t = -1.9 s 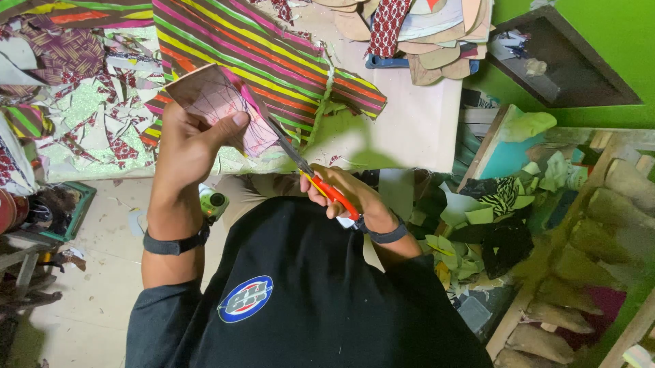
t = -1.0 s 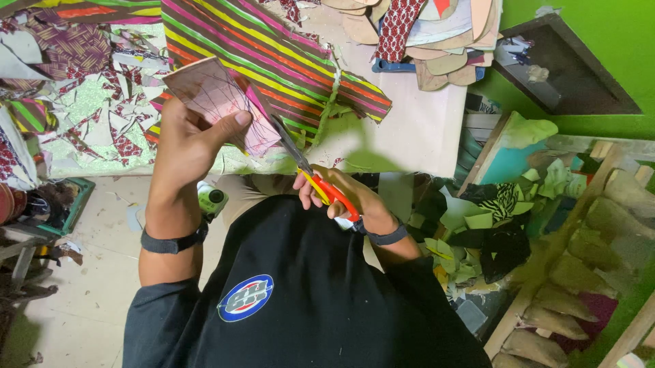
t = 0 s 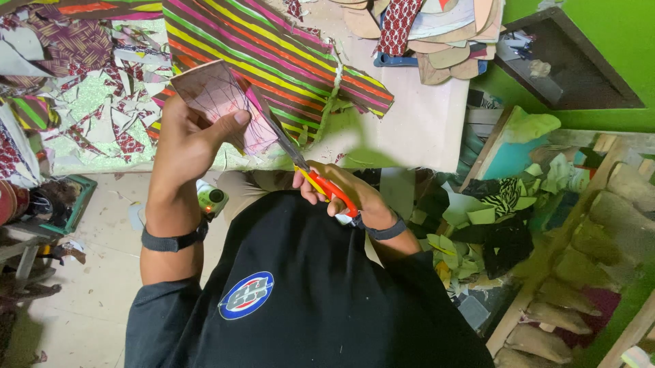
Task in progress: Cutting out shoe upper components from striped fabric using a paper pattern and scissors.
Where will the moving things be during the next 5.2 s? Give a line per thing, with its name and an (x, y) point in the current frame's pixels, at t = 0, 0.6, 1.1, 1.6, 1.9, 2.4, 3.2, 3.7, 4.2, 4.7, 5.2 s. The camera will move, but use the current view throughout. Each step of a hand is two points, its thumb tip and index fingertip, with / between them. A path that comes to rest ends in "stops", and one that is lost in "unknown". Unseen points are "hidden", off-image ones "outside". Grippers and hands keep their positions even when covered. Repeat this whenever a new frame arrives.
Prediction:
scissors with red and yellow handles: (303, 166) (300, 166) (301, 167) (351, 116) (340, 105) (353, 95) (314, 110) (292, 95) (312, 99) stops
pink paper pattern: (223, 102) (217, 102) (203, 93) (233, 96) (253, 106) (245, 90) (237, 92) stops
small striped fabric piece: (248, 90) (239, 85) (236, 89) (270, 109) (283, 119) (300, 128) (250, 109) (206, 61) (211, 67) (205, 83) (195, 91)
left hand: (245, 114)/(239, 88) (241, 113)/(233, 84) (230, 107)/(219, 79) (252, 117)/(242, 88) (267, 124)/(264, 83) (240, 89)/(245, 76) (249, 111)/(259, 101) (220, 65)/(219, 56) (220, 64)/(224, 57) (216, 86)/(215, 80) (201, 94)/(205, 87)
right hand: (335, 219)/(298, 186) (337, 221)/(297, 187) (323, 223)/(298, 186) (326, 148)/(330, 134) (305, 142)/(310, 123) (315, 130)/(322, 113) (277, 132)/(293, 117) (271, 130)/(276, 119) (306, 116)/(318, 112) (304, 118)/(323, 112) (312, 122)/(327, 108)

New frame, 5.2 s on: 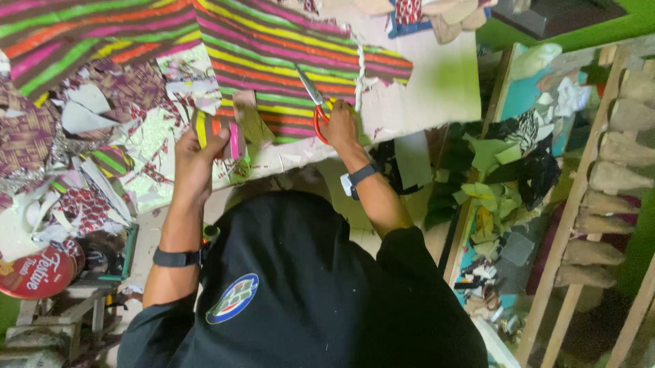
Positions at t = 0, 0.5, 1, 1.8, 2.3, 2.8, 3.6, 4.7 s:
scissors with red and yellow handles: (318, 101) (320, 104) (355, 134) (386, 165) (382, 167) (371, 160) (360, 159) (357, 165)
small striped fabric piece: (218, 133) (210, 133) (270, 103) (318, 107) (327, 109) (335, 118) (323, 123) (312, 126)
left hand: (224, 134)/(225, 127) (217, 134)/(218, 131) (274, 100)/(271, 95) (334, 105)/(328, 102) (342, 108)/(333, 99) (353, 123)/(340, 107) (344, 130)/(332, 114) (327, 121)/(325, 121)
right hand: (324, 122)/(335, 105) (323, 122)/(331, 113) (374, 168)/(340, 147) (418, 191)/(370, 175) (404, 196)/(369, 177) (389, 163)/(362, 174) (386, 180)/(351, 174) (362, 183)/(352, 179)

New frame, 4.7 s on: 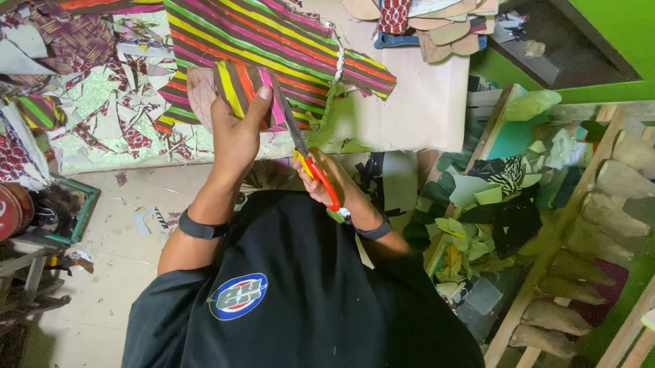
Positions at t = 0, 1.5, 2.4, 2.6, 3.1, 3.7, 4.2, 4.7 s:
right hand: (303, 170)/(297, 166) (307, 153)/(297, 166) (314, 149)/(296, 170) (312, 147)/(296, 168) (312, 147)/(296, 167) (307, 194)/(295, 167) (306, 151)/(292, 167) (307, 150)/(295, 168)

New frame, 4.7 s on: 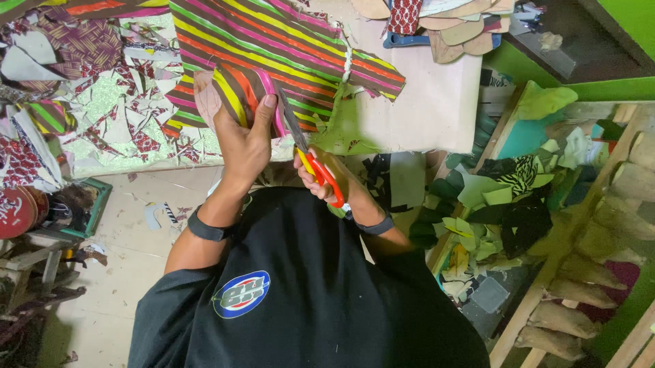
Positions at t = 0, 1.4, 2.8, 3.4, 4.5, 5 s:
scissors with red and yellow handles: (303, 147) (309, 92) hidden (315, 84) stops
pink paper pattern: (206, 98) (206, 98) hidden hidden (266, 77) (226, 91)
small striped fabric piece: (248, 96) (239, 82) (341, 118) (387, 96) (392, 73) (392, 73)
left hand: (272, 96)/(269, 86) (253, 99)/(234, 67) (313, 116)/(321, 106) (390, 75)/(386, 69) (269, 46)/(278, 40) (176, 92)/(179, 87)
right hand: (312, 149)/(300, 167) (315, 113)/(323, 98) (375, 144)/(376, 139) (434, 117)/(439, 115) (405, 119)/(413, 112) (290, 113)/(295, 98)

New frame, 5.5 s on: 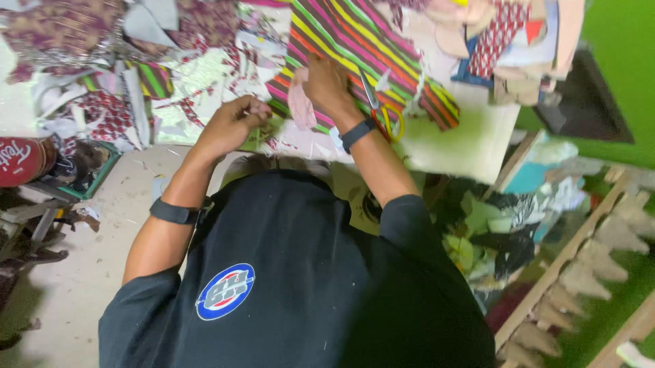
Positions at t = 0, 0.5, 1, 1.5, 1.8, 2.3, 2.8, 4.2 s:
pink paper pattern: (301, 100) (340, 96) (438, 179) (402, 116) (355, 79) (349, 84) (357, 86) (375, 117)
large striped fabric sheet: (333, 41) (322, 48) (325, 39) (328, 25) (343, 3) (361, 24) (346, 30) (331, 34)
left hand: (260, 117)/(265, 113) (267, 92)/(257, 79) (284, 85)/(279, 74) (289, 83)/(289, 83) (291, 75)/(285, 74) (313, 91)/(315, 84) (311, 72)/(320, 58) (350, 97)/(340, 102)
right hand: (309, 79)/(312, 59) (359, 98)/(366, 95) (446, 200)/(448, 205) (415, 136)/(418, 139) (371, 99)/(372, 102) (361, 103)/(361, 111) (371, 107)/(370, 114) (386, 136)/(384, 137)

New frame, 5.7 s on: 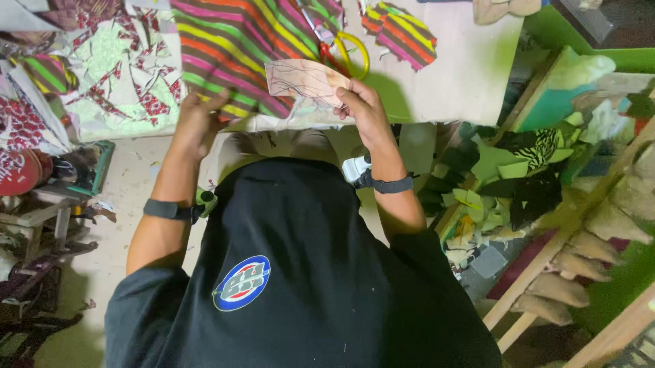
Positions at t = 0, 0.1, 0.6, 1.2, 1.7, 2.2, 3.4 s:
pink paper pattern: (306, 81) (302, 77) (285, 74) (265, 77) (260, 79) (261, 77) (264, 88)
large striped fabric sheet: (241, 41) (244, 36) (271, 26) (269, 27) (259, 19) (252, 13) (255, 26)
left hand: (224, 92)/(225, 85) (239, 99)/(241, 98) (256, 80)/(258, 71) (250, 70)/(251, 64) (240, 62)/(256, 70) (238, 64)/(256, 69) (239, 70)/(250, 77)
right hand: (340, 92)/(334, 92) (334, 89)/(327, 91) (309, 91)/(306, 92) (288, 95)/(284, 97) (292, 101)/(275, 117) (307, 105)/(300, 94) (299, 105)/(299, 99)

